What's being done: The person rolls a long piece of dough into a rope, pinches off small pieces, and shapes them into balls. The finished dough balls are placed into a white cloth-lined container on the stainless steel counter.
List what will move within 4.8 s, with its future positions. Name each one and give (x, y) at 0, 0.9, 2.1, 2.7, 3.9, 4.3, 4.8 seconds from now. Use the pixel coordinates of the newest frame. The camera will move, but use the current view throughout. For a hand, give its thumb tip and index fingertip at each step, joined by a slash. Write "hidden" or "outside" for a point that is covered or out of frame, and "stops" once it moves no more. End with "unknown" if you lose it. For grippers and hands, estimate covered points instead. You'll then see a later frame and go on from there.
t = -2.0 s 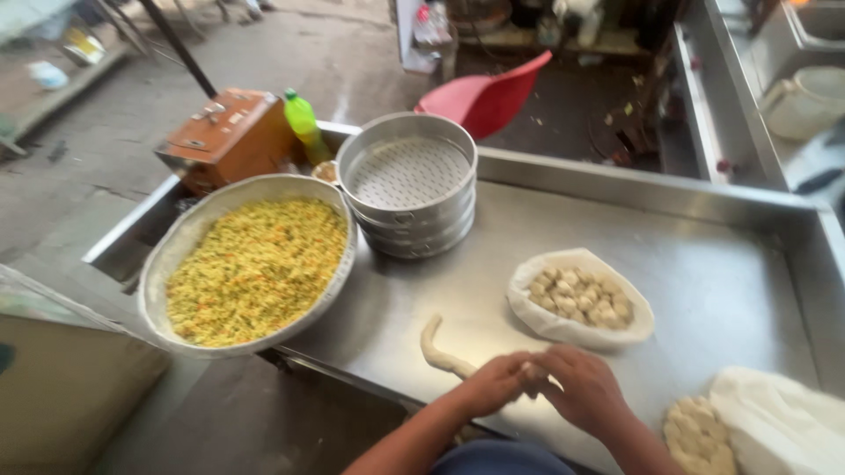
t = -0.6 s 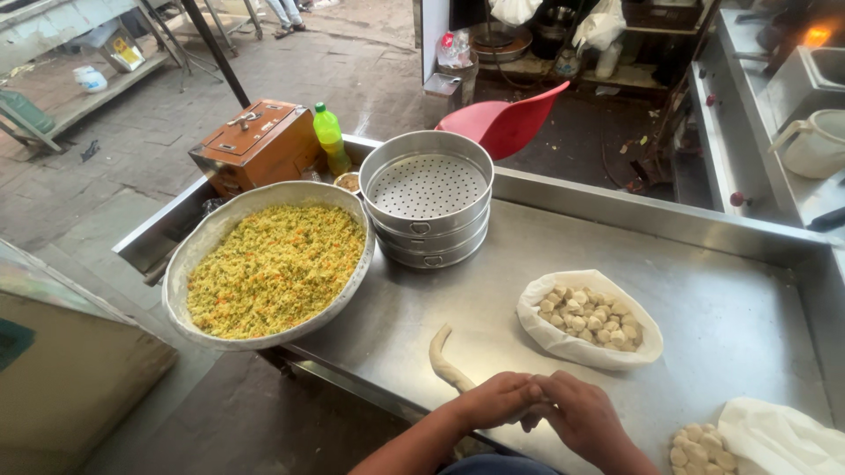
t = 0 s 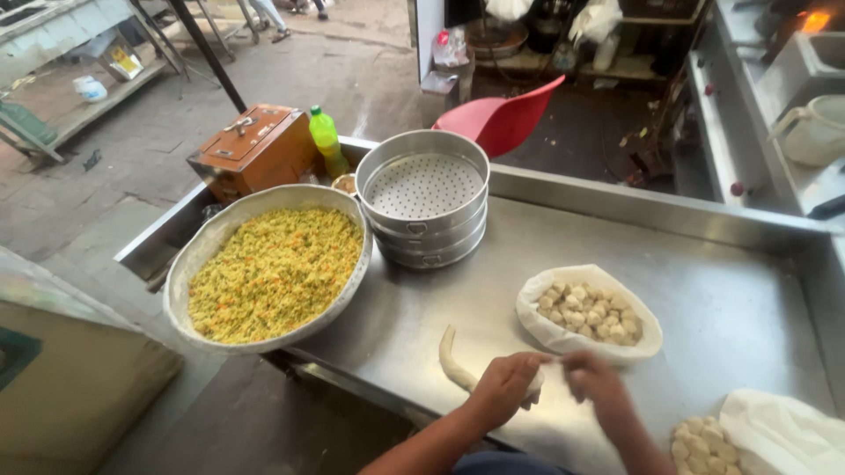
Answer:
pale dough rope: (469, 380) (478, 383) (487, 390) (483, 387) (487, 393) (488, 389) (491, 380)
left hand: (536, 362)/(550, 372) (543, 388)/(545, 403) (546, 378)/(547, 407) (524, 356)/(541, 338) (536, 373)/(554, 378) (541, 381)/(546, 407) (529, 383)/(529, 405)
right hand: (570, 383)/(564, 366) (631, 322)/(613, 324) (547, 399)/(550, 384) (545, 403)/(535, 367) (539, 403)/(539, 379) (542, 400)/(541, 383) (608, 334)/(582, 338)

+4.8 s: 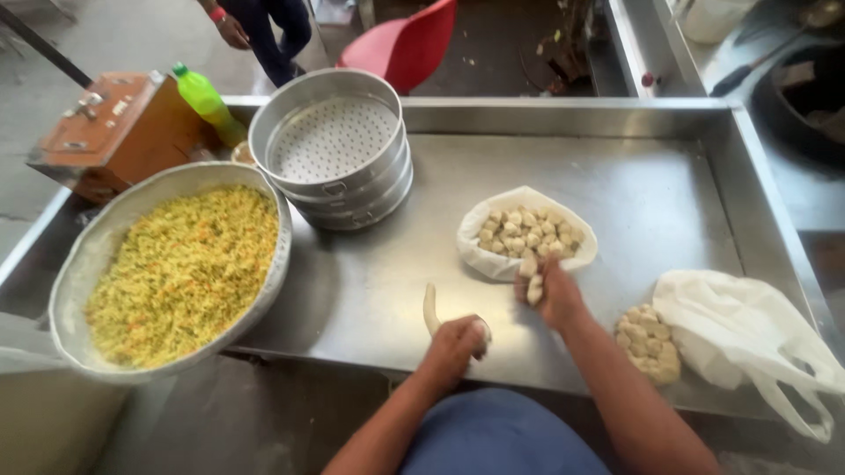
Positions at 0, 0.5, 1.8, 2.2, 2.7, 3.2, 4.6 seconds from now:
pale dough rope: (444, 330) (442, 328) (449, 330) (456, 326) (458, 301) (427, 262) (443, 289)
left hand: (481, 325)/(485, 345) (476, 321)/(482, 342) (489, 326)/(496, 338) (481, 304)/(495, 325) (454, 274)/(480, 277) (409, 236)/(449, 230) (447, 260)/(469, 271)
right hand: (552, 255)/(528, 264) (557, 255)/(550, 253) (492, 349)/(478, 319) (492, 316)/(493, 304) (518, 297)/(508, 288) (496, 291)/(486, 270) (512, 286)/(509, 277)

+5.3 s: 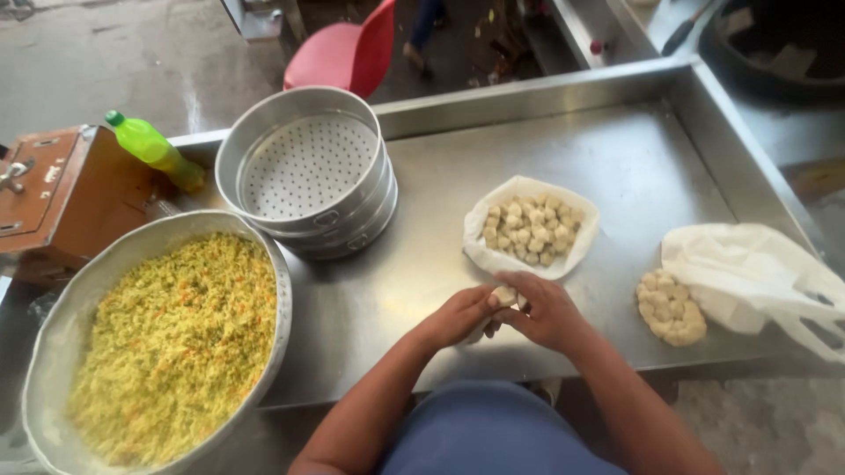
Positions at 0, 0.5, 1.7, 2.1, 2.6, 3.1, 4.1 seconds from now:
pale dough rope: (491, 310) (499, 308) (472, 312) (465, 310) (468, 311) (464, 309) (482, 315)
left hand: (495, 297)/(502, 313) (500, 298)/(503, 318) (461, 284)/(482, 269) (456, 282)/(481, 281) (461, 282)/(487, 288) (456, 278)/(483, 280) (485, 287)/(496, 311)
right hand: (499, 312)/(499, 284) (513, 282)/(510, 283) (537, 254)/(543, 240) (585, 217)/(585, 217) (577, 235)/(568, 223) (585, 214)/(580, 207) (487, 301)/(490, 286)

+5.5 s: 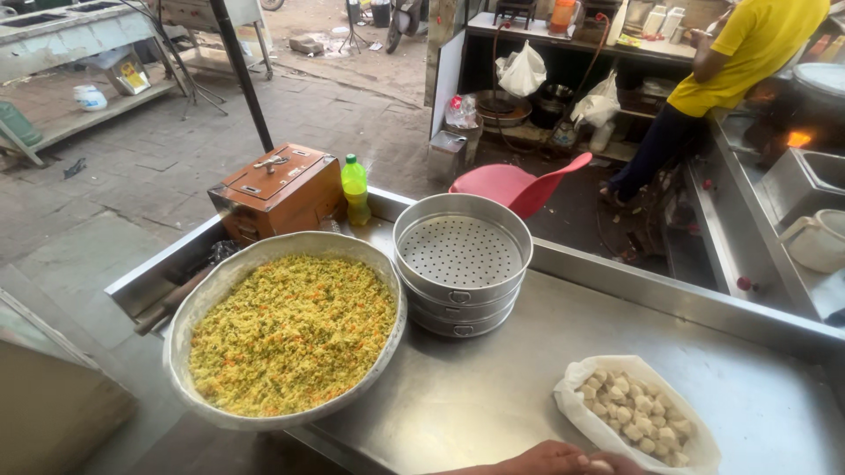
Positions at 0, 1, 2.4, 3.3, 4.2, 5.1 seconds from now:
pale dough rope: hidden hidden outside (582, 469) (586, 458) outside
left hand: (585, 458)/(593, 473) (586, 465)/outside (597, 473)/outside (591, 442)/(606, 444) (593, 435)/(607, 442) (598, 464)/outside
right hand: (580, 411)/(586, 401) (585, 419)/(583, 419) outside/(596, 464) outside/(588, 455) outside/(634, 458) (643, 441)/(635, 440)

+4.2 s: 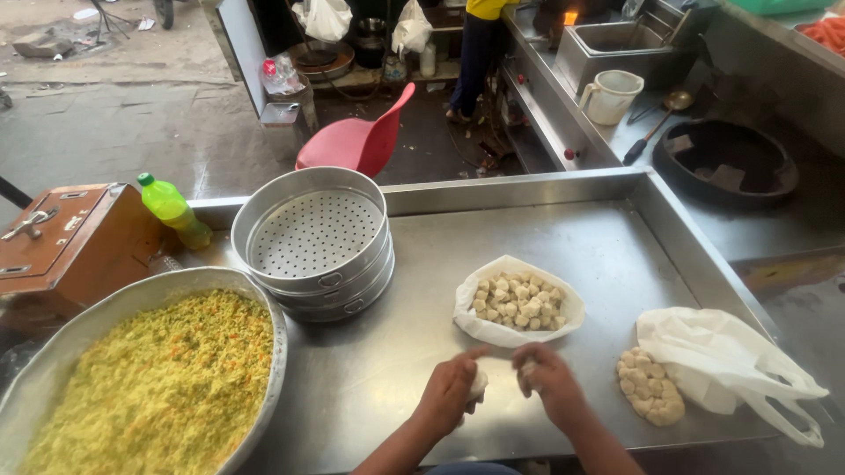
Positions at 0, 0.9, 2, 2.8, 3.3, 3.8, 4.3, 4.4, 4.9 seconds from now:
pale dough rope: (477, 384) (488, 397) (470, 422) (466, 390) (462, 419) (468, 391) (467, 410) (467, 414) (482, 388)
left hand: (473, 363)/(489, 359) (486, 384)/(487, 405) (479, 393)/(489, 414) (455, 367)/(473, 342) (475, 378)/(485, 404) (469, 375)/(481, 394) (478, 379)/(490, 398) stops
right hand: (523, 378)/(515, 358) (519, 339)/(514, 341) (479, 412)/(479, 392) (474, 410)/(471, 378) (479, 396)/(478, 378) (531, 370)/(523, 357) (479, 396)/(482, 380) (482, 401)/(484, 383) (507, 347)/(502, 350)

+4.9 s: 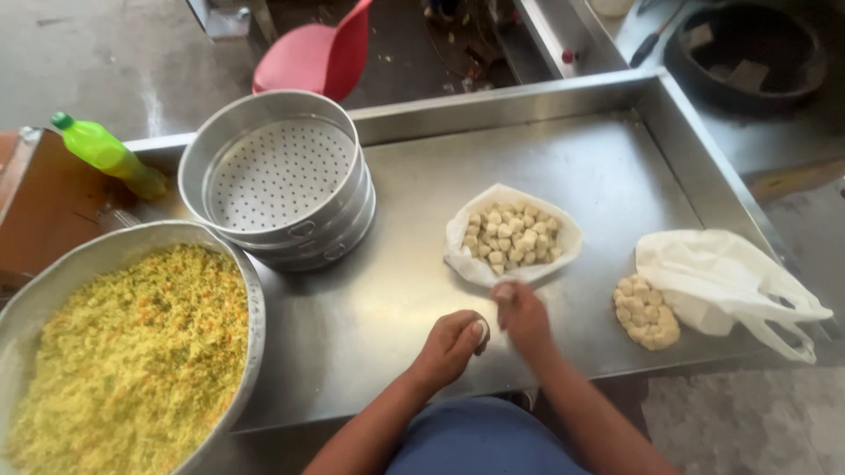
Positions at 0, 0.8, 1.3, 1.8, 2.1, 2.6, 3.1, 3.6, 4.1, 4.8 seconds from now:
pale dough rope: (479, 334) (464, 346) (465, 359) (463, 321) (465, 335) (479, 334) (474, 327) (475, 347) (450, 335) (477, 348)
left hand: (482, 323)/(485, 342) (451, 318)/(464, 295) (476, 322)/(484, 346) (458, 302)/(475, 314) (462, 308)/(482, 300) (479, 317)/(489, 339) (469, 309)/(484, 296) (476, 319)/(483, 346) (445, 319)/(457, 344) (478, 332)/(486, 352)
right hand: (505, 288)/(499, 291) (476, 358)/(468, 324) (478, 344)/(480, 325) (530, 294)/(515, 283) (472, 338)/(472, 318) (490, 313)/(492, 314) (470, 343)/(476, 325) (482, 342)/(481, 327) (548, 261)/(523, 259) (478, 351)/(475, 328)

